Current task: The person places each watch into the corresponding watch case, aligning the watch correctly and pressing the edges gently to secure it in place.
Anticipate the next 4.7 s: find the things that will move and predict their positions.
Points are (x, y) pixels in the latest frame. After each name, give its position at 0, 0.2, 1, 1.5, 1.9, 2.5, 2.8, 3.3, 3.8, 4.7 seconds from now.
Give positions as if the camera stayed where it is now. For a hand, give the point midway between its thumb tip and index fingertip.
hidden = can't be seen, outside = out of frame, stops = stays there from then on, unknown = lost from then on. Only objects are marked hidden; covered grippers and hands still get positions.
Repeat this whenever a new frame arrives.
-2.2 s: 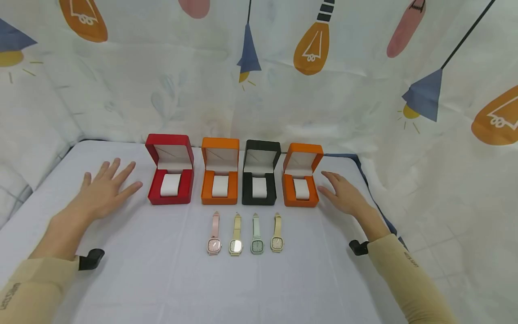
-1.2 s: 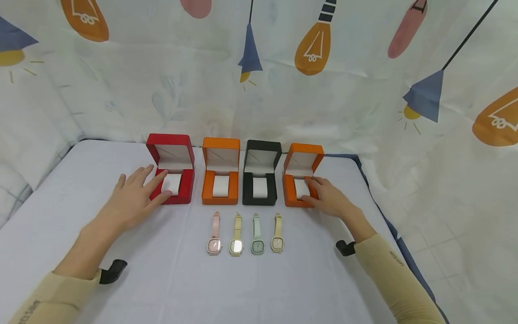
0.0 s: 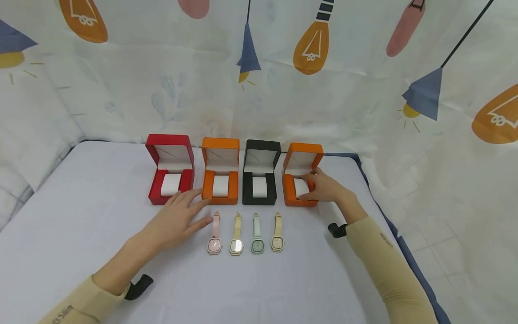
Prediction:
left hand: (200, 213) (203, 217) (208, 224) (208, 222) (206, 223) (207, 236) (206, 241) (208, 243) (210, 243) (210, 237)
right hand: (293, 189) (292, 189) (293, 190) (295, 188) (295, 188) (296, 185) (298, 185) (300, 180) (300, 180) (295, 181)

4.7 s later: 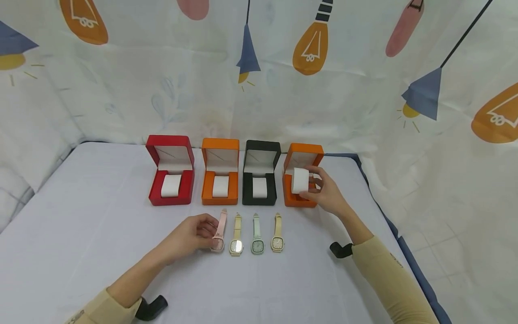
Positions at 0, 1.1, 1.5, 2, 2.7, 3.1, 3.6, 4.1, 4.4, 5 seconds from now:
pink watch: (218, 244) (222, 221) (226, 218) (230, 214) (240, 216) (244, 218) (246, 220) (246, 220) (247, 217) (247, 214)
white watch cushion: (300, 180) (289, 187) (282, 191) (273, 198) (260, 207) (259, 208) (259, 208) (258, 207) stops
left hand: (211, 238) (212, 216) (216, 213) (220, 208) (230, 209) (234, 211) (236, 215) (236, 215) (237, 214) (238, 211)
right hand: (295, 182) (283, 190) (277, 193) (268, 199) (254, 208) (253, 209) stops

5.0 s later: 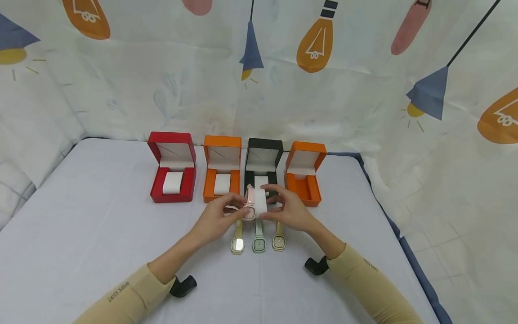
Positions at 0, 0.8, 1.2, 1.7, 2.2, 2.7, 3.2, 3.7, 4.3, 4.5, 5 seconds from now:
pink watch: (249, 212) (248, 204) (246, 203) (246, 205) (246, 202) (243, 197) (242, 194) (244, 193) (249, 198) (248, 203) (249, 206)
white watch cushion: (258, 202) (257, 199) (256, 199) (256, 200) (256, 198) (255, 196) (255, 192) (256, 191) (257, 195) (255, 198) (255, 200)
left hand: (240, 210) (240, 207) (239, 205) (238, 207) (238, 204) (237, 202) (238, 199) (238, 198) (243, 201) (240, 199) (237, 201)
right hand: (252, 204) (253, 199) (252, 201) (251, 202) (251, 200) (250, 197) (250, 194) (250, 194) (252, 197) (251, 200) (251, 203)

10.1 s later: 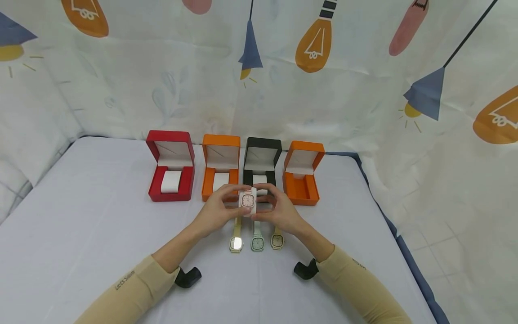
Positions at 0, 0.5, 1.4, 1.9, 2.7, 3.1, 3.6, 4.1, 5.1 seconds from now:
pink watch: (248, 200) (248, 201) (257, 201) (272, 196) (298, 184) (303, 181) stops
white watch cushion: (248, 200) (248, 201) (255, 200) (270, 196) (295, 185) (301, 183) stops
left hand: (241, 201) (241, 201) (242, 201) (240, 205) (239, 208) (239, 209) stops
right hand: (244, 203) (244, 203) (250, 203) (265, 198) (292, 186) (298, 183) stops

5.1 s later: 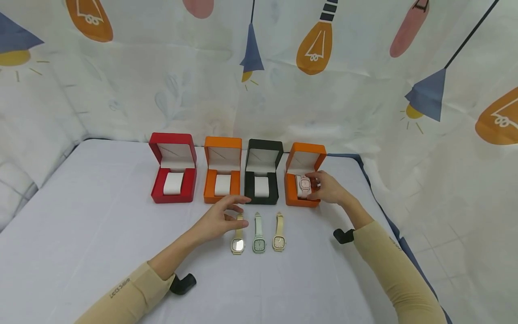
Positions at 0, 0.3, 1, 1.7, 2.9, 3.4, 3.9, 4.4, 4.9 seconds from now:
left hand: (240, 214) (239, 215) (237, 217) (235, 218) (233, 222) (229, 226) (229, 235) stops
right hand: (299, 187) (300, 185) (288, 178) (262, 185) (254, 186) (254, 186) (254, 186) (254, 183) (255, 182)

